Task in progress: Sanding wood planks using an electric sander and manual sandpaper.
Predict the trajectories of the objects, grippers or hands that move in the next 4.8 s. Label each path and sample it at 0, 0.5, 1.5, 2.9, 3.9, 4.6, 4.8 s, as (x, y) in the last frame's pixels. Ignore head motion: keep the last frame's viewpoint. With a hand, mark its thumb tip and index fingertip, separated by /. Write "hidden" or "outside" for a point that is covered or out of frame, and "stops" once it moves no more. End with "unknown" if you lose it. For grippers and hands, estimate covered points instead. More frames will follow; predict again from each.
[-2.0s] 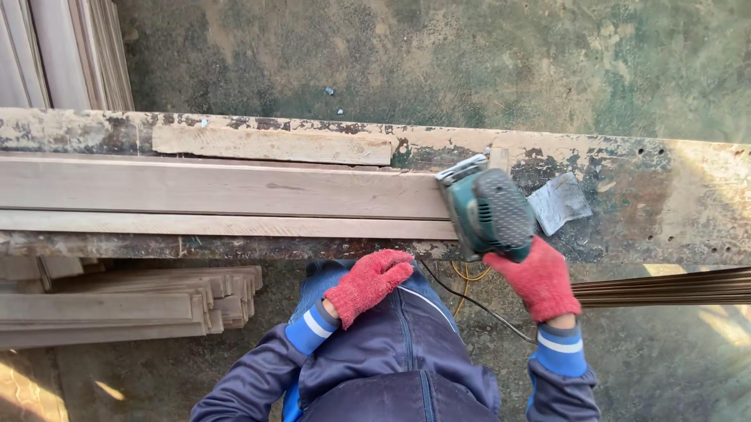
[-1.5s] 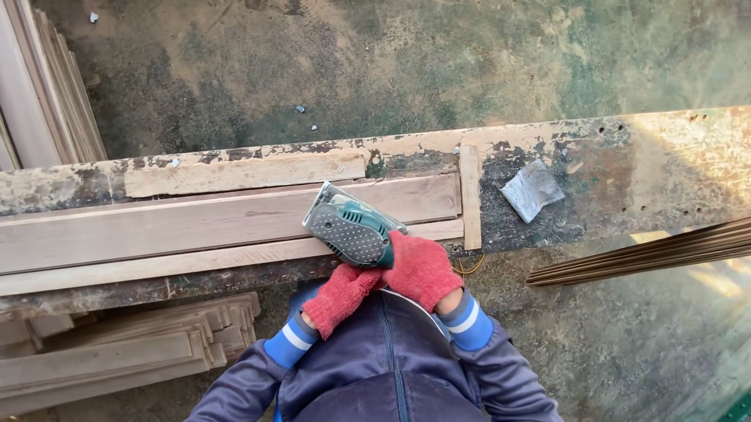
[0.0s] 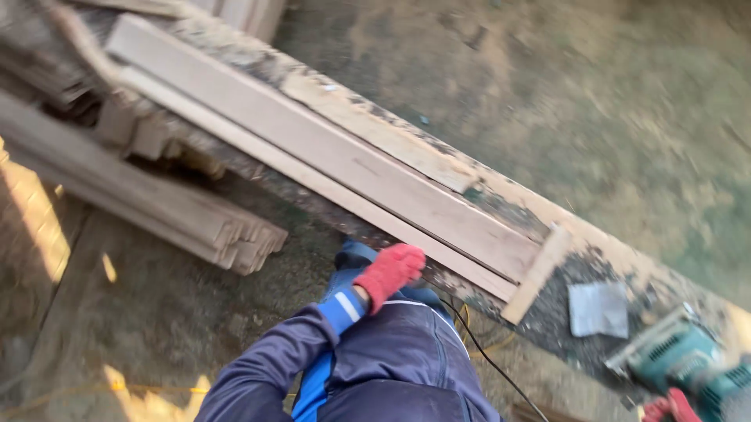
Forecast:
teal electric sander: (681, 361) (636, 306) stops
grey sandpaper piece: (598, 309) (598, 309) (273, 172) (45, 62) (52, 54) (89, 56) (240, 121)
left hand: (413, 261)/(423, 256) (397, 262)/(392, 248) (31, 126)/outside (94, 116)/(89, 98) (93, 119)/(98, 105) (82, 120)/(86, 103) (80, 120)/(81, 101)
right hand: (678, 386)/(678, 388) (547, 275)/(584, 272) (298, 208)/(309, 177) (96, 127)/(113, 100) (89, 120)/(116, 94) (123, 124)/(142, 98) (248, 147)/(277, 129)

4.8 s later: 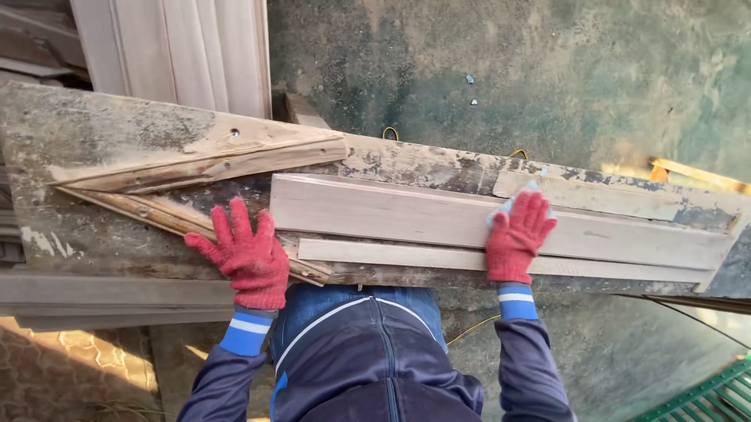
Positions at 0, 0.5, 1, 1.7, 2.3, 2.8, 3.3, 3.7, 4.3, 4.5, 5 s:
grey sandpaper piece: (521, 207) (571, 221) (615, 241) (664, 245) (605, 244) (646, 243) (680, 250) (540, 247) (368, 219) (403, 215) (450, 230)
wide pale wooden plank: (505, 225) (505, 225) (505, 225) (505, 225) (505, 225) (505, 225) (505, 225) (505, 225) (468, 226) (473, 226) (486, 246)
left hand: (269, 232)/(270, 212) (308, 219)/(291, 197) (457, 211)/(440, 182) (468, 217)/(439, 185) (467, 219)/(437, 186) (459, 215)/(432, 184) (468, 214)/(435, 180) (484, 205)/(471, 172) (200, 170)/(178, 168) (205, 169)/(196, 180) (212, 192)/(194, 187)
right hand: (478, 213)/(505, 187) (544, 230)/(574, 211) (587, 247)/(616, 226) (652, 248)/(682, 240) (597, 254)/(631, 240) (628, 248)/(665, 248) (644, 249)/(679, 252) (527, 275)/(550, 246) (359, 263)/(369, 219) (383, 253)/(396, 214) (449, 243)/(453, 242)

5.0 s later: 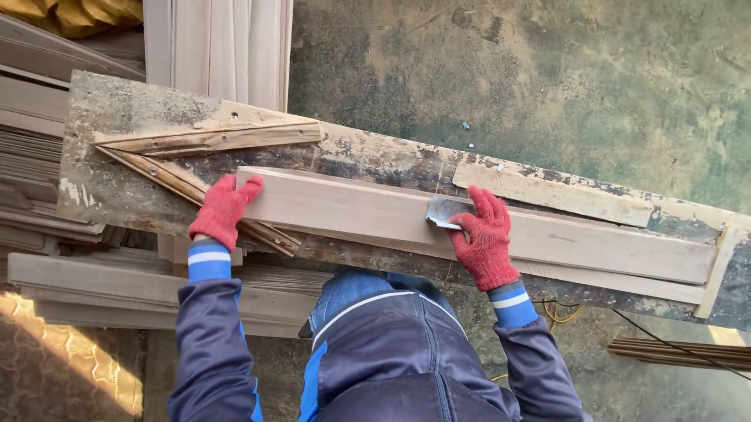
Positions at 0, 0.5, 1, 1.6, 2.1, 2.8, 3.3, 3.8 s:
grey sandpaper piece: (448, 212) (398, 207) (342, 191) (307, 179) (282, 164) (285, 163) (345, 178) (423, 192)
wide pale wooden plank: (481, 227) (468, 244) (424, 221) (393, 205) (401, 203) (393, 193) (417, 201) (439, 210)
left hand: (260, 174)/(246, 176) (262, 200)/(254, 191) (245, 192)/(241, 186) (242, 185)/(240, 180) (255, 186)/(252, 181) (250, 183)/(248, 178) (256, 188)/(253, 183) (260, 200)/(254, 194)
right hand: (448, 224)/(452, 223) (403, 209)/(400, 202) (346, 196)/(344, 190) (312, 180)/(305, 177) (283, 166)/(275, 166) (287, 167)/(282, 161) (349, 179)/(339, 174) (432, 195)/(423, 190)

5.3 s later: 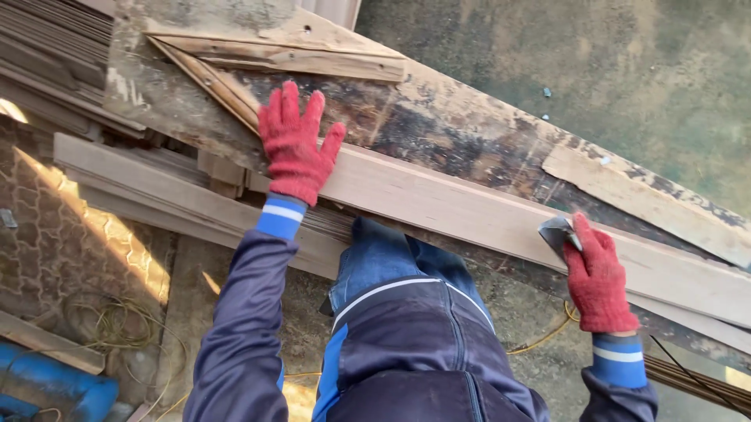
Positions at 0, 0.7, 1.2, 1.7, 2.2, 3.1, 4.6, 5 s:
grey sandpaper piece: (559, 236) (429, 235) (424, 191) (402, 215) (423, 234) (448, 195) (616, 236) (632, 244)
wide pale wooden plank: (510, 227) (474, 208) (476, 189) (500, 211) (500, 229) (523, 236) (500, 216) (489, 220)
left hand: (344, 128)/(320, 93) (322, 125)/(323, 87) (323, 125)/(326, 93) (326, 129)/(332, 92) (433, 166)/(413, 127) (434, 169)/(419, 138) (423, 161)/(434, 135) (474, 177)/(449, 145)
right hand: (567, 250)/(575, 216) (438, 236)/(427, 227) (417, 202)/(423, 195) (415, 227)/(415, 221) (432, 243)/(443, 238) (461, 208)/(463, 205) (615, 240)/(614, 231) (634, 248)/(637, 241)

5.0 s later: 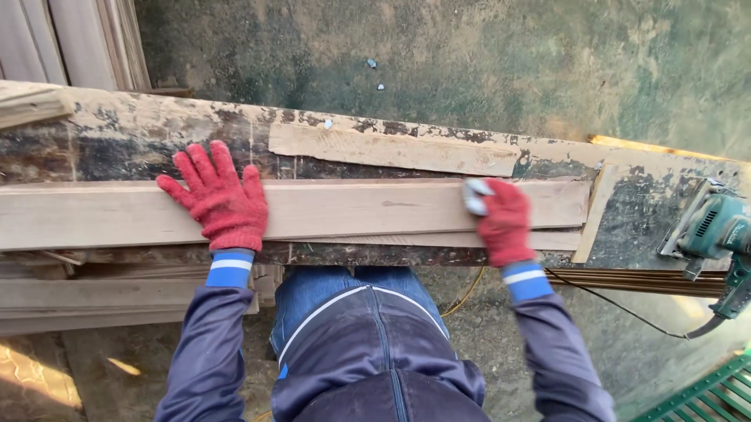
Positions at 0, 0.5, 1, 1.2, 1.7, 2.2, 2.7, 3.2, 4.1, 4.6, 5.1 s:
grey sandpaper piece: (476, 196) (395, 201) (408, 243) (307, 238) (312, 235) (437, 239) (393, 242) (396, 249) (539, 200) (530, 217) (523, 230)
wide pale wooden plank: (299, 210) (311, 212) (291, 216) (286, 208) (283, 204) (288, 204) (293, 211) (311, 215) (314, 213) (315, 208) (327, 208)
left hand: (257, 169)/(217, 145) (260, 173)/(222, 148) (242, 187)/(216, 147) (233, 183)/(209, 144) (233, 180)/(219, 143) (223, 191)/(216, 151) (369, 182)/(350, 147) (367, 184)/(348, 149) (360, 177)/(340, 143) (354, 174)/(331, 140) (433, 201)/(425, 164)
right hand: (480, 200)/(479, 191) (408, 203)/(407, 192) (411, 246)/(408, 244) (319, 246)/(315, 242) (317, 243)/(317, 238) (439, 245)/(437, 242) (410, 250)/(407, 247) (412, 242)/(414, 250) (481, 202)/(487, 194) (525, 205)/(534, 194) (536, 210)/(542, 211)

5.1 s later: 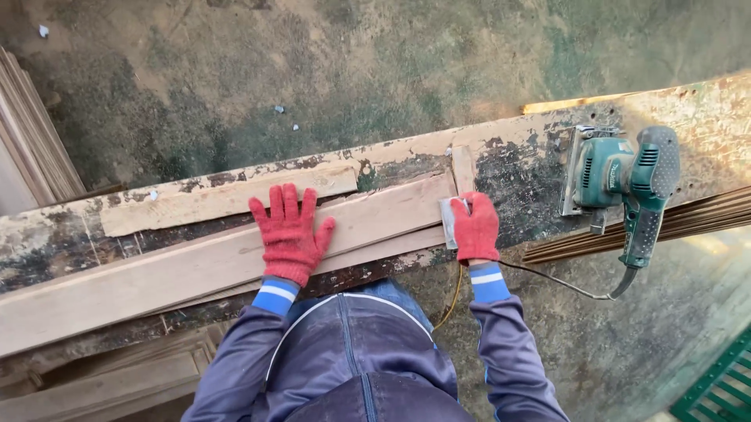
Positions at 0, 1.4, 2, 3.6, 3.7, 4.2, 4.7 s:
grey sandpaper piece: (452, 220) (492, 202) hidden hidden hidden hidden hidden
wide pale wooden plank: (223, 261) (189, 258) (249, 243) outside outside outside (107, 398)
left hand: (333, 222)/(313, 191) (322, 232)/(294, 189) (278, 273)/(264, 234) outside/(184, 416) outside outside (153, 387)/(159, 387)
right hand: (455, 197)/(463, 196) (511, 192)/(517, 193) (452, 249)/(443, 183) unknown

